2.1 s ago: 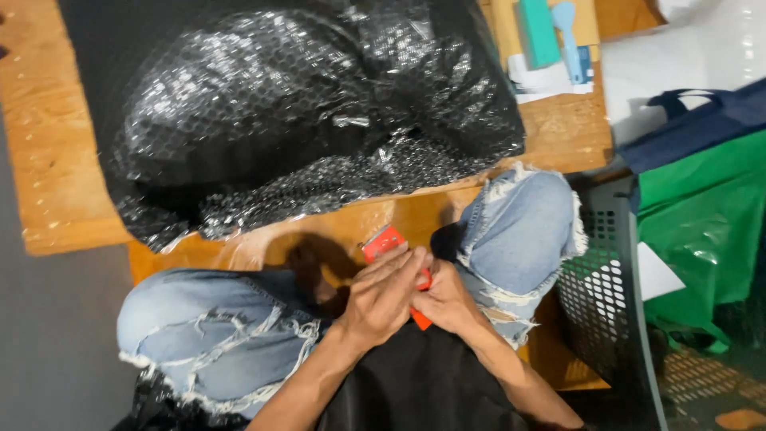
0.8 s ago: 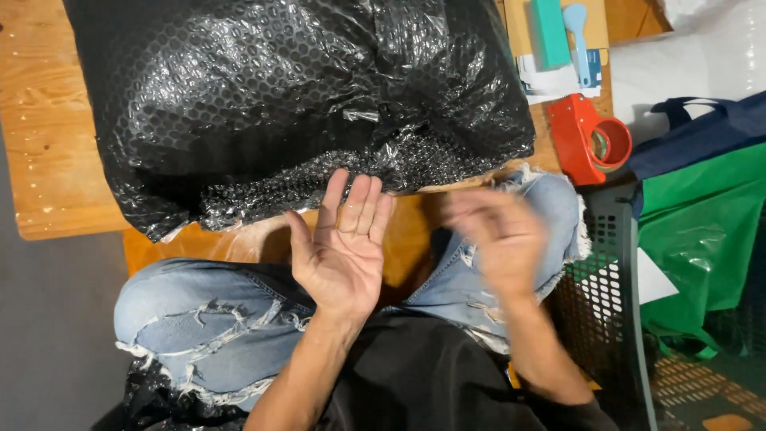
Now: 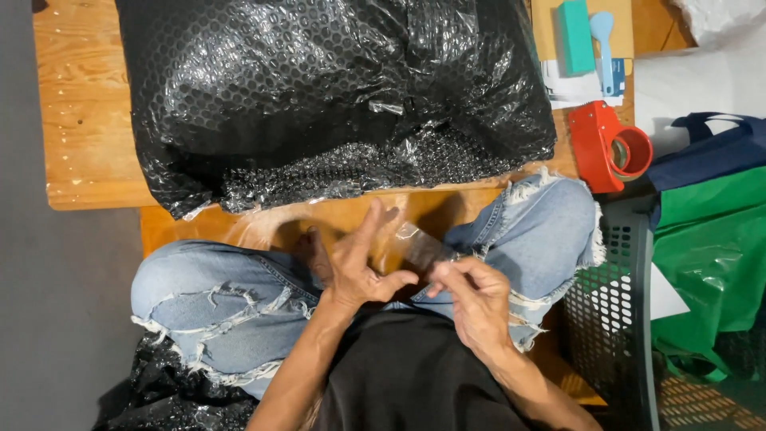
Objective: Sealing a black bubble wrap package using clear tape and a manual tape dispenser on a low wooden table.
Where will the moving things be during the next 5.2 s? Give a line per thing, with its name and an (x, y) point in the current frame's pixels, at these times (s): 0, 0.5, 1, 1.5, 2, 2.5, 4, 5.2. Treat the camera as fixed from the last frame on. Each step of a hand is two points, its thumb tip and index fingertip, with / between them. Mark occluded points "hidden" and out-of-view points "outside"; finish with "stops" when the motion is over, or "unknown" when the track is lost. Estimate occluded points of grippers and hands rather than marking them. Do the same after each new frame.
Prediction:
black bubble wrap package: (333, 90) (333, 90) (341, 80) (339, 80) (347, 81) (348, 79) (347, 73) (344, 58)
piece of clear tape: (421, 247) (518, 195) (383, 158) (396, 157) (414, 147) (408, 147) (432, 119) (439, 46)
left hand: (415, 274)/(376, 199) (375, 206)/(375, 167) (364, 161)/(376, 129) (374, 150)/(390, 126) (351, 161)/(353, 166) (335, 149)/(332, 134) (340, 149)/(332, 144) (343, 120)/(340, 119)
right hand: (445, 266)/(441, 270) (443, 226)/(483, 196) (398, 176)/(379, 158) (411, 177)/(394, 156) (417, 174)/(413, 146) (413, 175)/(407, 146) (416, 159)/(432, 121) (414, 103)/(444, 62)

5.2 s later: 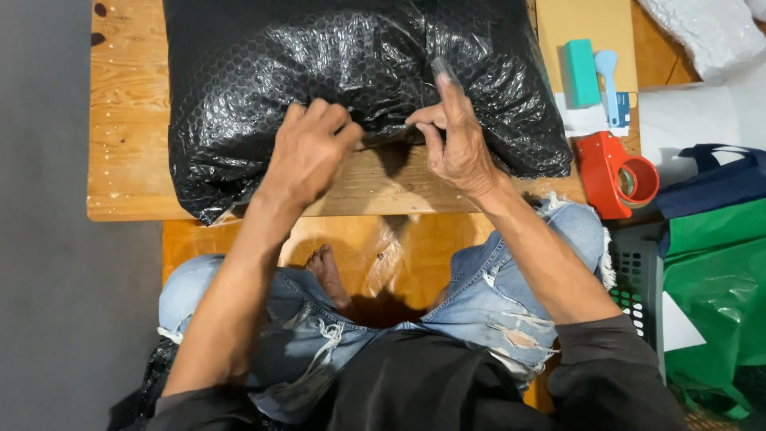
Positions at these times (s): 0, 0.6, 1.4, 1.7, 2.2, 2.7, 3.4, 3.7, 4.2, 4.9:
black bubble wrap package: (357, 81) (357, 82) (357, 80) (356, 79) (356, 81) (361, 92) (362, 91) (362, 91) (356, 102) (356, 101)
piece of clear tape: (442, 71) (442, 76) (501, 108) (500, 119) (440, 159) (392, 182) (390, 212) (424, 172) (438, 194) (388, 185)
left hand: (355, 137)/(353, 136) (358, 130)/(348, 137) (361, 136)/(354, 139) (361, 138)/(353, 141) (363, 138)/(355, 140) (366, 200)/(359, 185) (392, 195)/(407, 162) (392, 155)/(396, 121) (378, 230)/(375, 191) (364, 188)/(356, 184)
right hand: (420, 122)/(446, 83) (413, 131)/(445, 82) (481, 152)/(510, 103) (454, 161)/(481, 124) (434, 180)/(435, 171) (404, 196)/(388, 173) (394, 233)/(387, 219) (417, 214)/(429, 192) (430, 206)/(447, 200) (408, 181)/(424, 183)

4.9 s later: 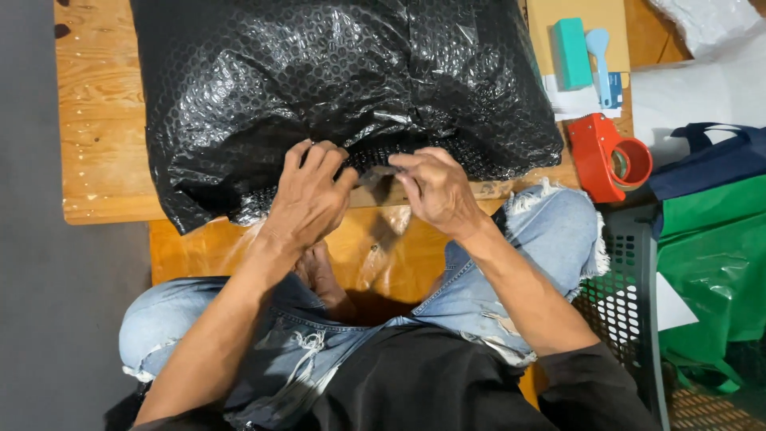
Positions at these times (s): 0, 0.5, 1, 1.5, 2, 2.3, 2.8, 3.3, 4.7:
black bubble wrap package: (341, 91) (345, 90) (344, 91) (345, 93) (344, 92) (342, 92) (348, 93) (349, 90) (348, 76)
piece of clear tape: (378, 178) (379, 174) (379, 187) (377, 187) (380, 196) (381, 195) (380, 189) (383, 173) (383, 154)
left hand: (353, 182)/(345, 179) (337, 118)/(388, 108) (327, 101)/(392, 98) (363, 132)/(395, 120) (397, 145)/(433, 153) (402, 132)/(440, 128) (401, 137)/(441, 144) (338, 139)/(331, 144) (346, 134)/(348, 137)
right hand: (399, 173)/(415, 175) (403, 186)/(418, 183) (401, 194)/(408, 188) (401, 198)/(399, 195) (401, 198)/(415, 209) (400, 198)/(413, 200) (403, 196)/(400, 192) (401, 183)/(421, 183) (406, 167)/(413, 168)

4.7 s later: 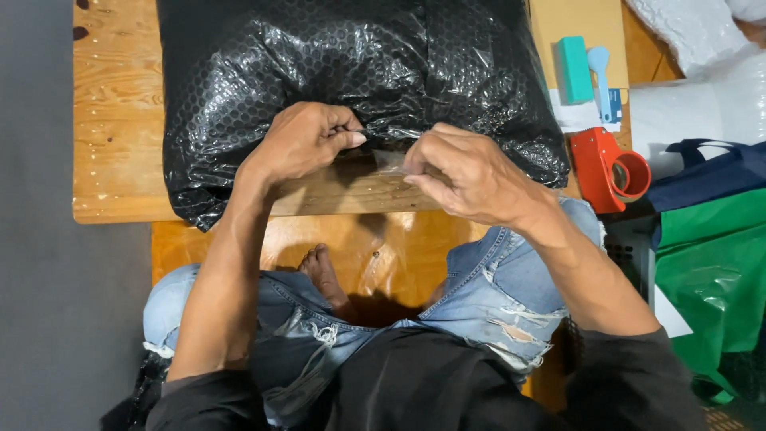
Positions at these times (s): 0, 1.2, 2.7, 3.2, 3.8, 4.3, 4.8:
piece of clear tape: (390, 160) (374, 136) (383, 140) (382, 129) (377, 115) hidden hidden
left hand: (353, 140)/(354, 144) (352, 142)/(351, 148) (364, 145)/(359, 145) (369, 134)/(355, 128) (362, 126)/(343, 125) (364, 134)/(344, 129) (370, 131)/(362, 117)
right hand: (412, 174)/(420, 176) (389, 132)/(396, 130) (397, 136)/(405, 101) (394, 127)/(407, 99) (369, 113)/(417, 71) (358, 102)/(424, 68) (371, 84)/(422, 66)

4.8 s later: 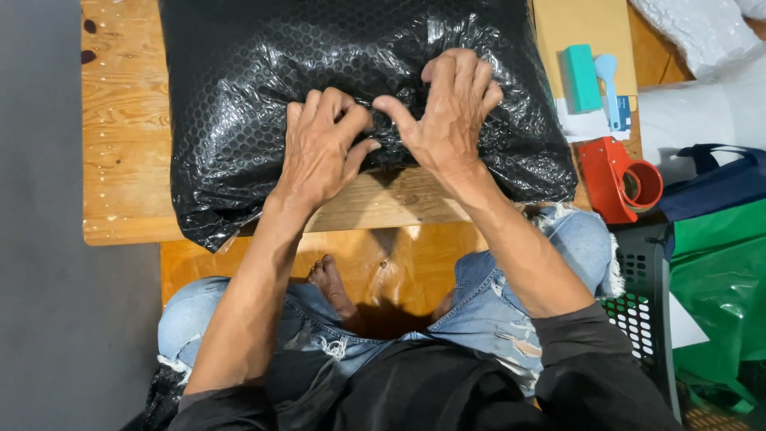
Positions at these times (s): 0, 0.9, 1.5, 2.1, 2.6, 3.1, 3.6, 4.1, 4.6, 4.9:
left hand: (374, 142)/(366, 129) (357, 154)/(359, 105) (358, 145)/(360, 103) (353, 145)/(356, 109) (364, 145)/(359, 109) (362, 152)/(360, 109) (383, 138)/(385, 74) (356, 125)/(361, 60) (392, 141)/(358, 59) (365, 125)/(356, 57)
right hand: (374, 96)/(424, 76) (362, 115)/(418, 70) (385, 123)/(423, 77) (359, 152)/(420, 80) (381, 143)/(420, 78) (398, 139)/(417, 79) (380, 142)/(381, 93) (390, 119)/(435, 55) (380, 138)/(432, 56) (388, 139)/(431, 60)

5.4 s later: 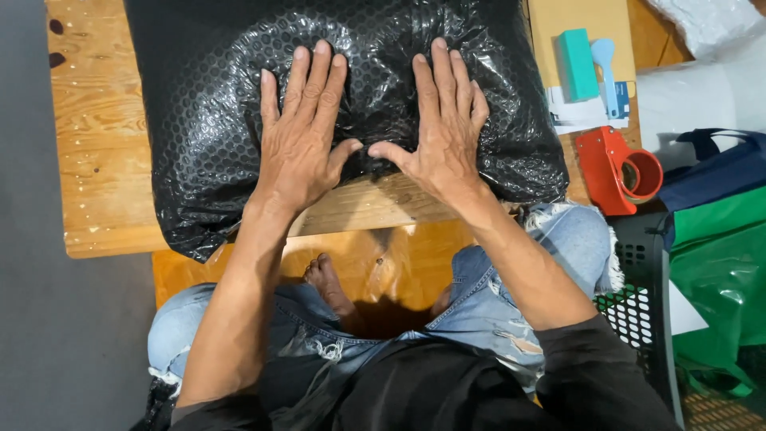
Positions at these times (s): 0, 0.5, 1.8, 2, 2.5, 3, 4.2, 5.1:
black bubble wrap package: (342, 96) (340, 95) (333, 109) (332, 106) (327, 106) (330, 108) (321, 106) (323, 108)
left hand: (365, 142)/(337, 61) (374, 160)/(343, 70) (476, 206)/(462, 210) (478, 205)/(464, 211) (483, 188)/(470, 193) (476, 169)/(476, 177) (481, 153)/(498, 126) (456, 176)/(442, 94)
right hand: (363, 149)/(417, 60) (442, 150)/(454, 83) (484, 199)/(470, 189) (473, 190)/(470, 182) (489, 201)/(481, 174) (518, 195)/(544, 167) (514, 184)/(535, 168) (476, 154)/(513, 145)

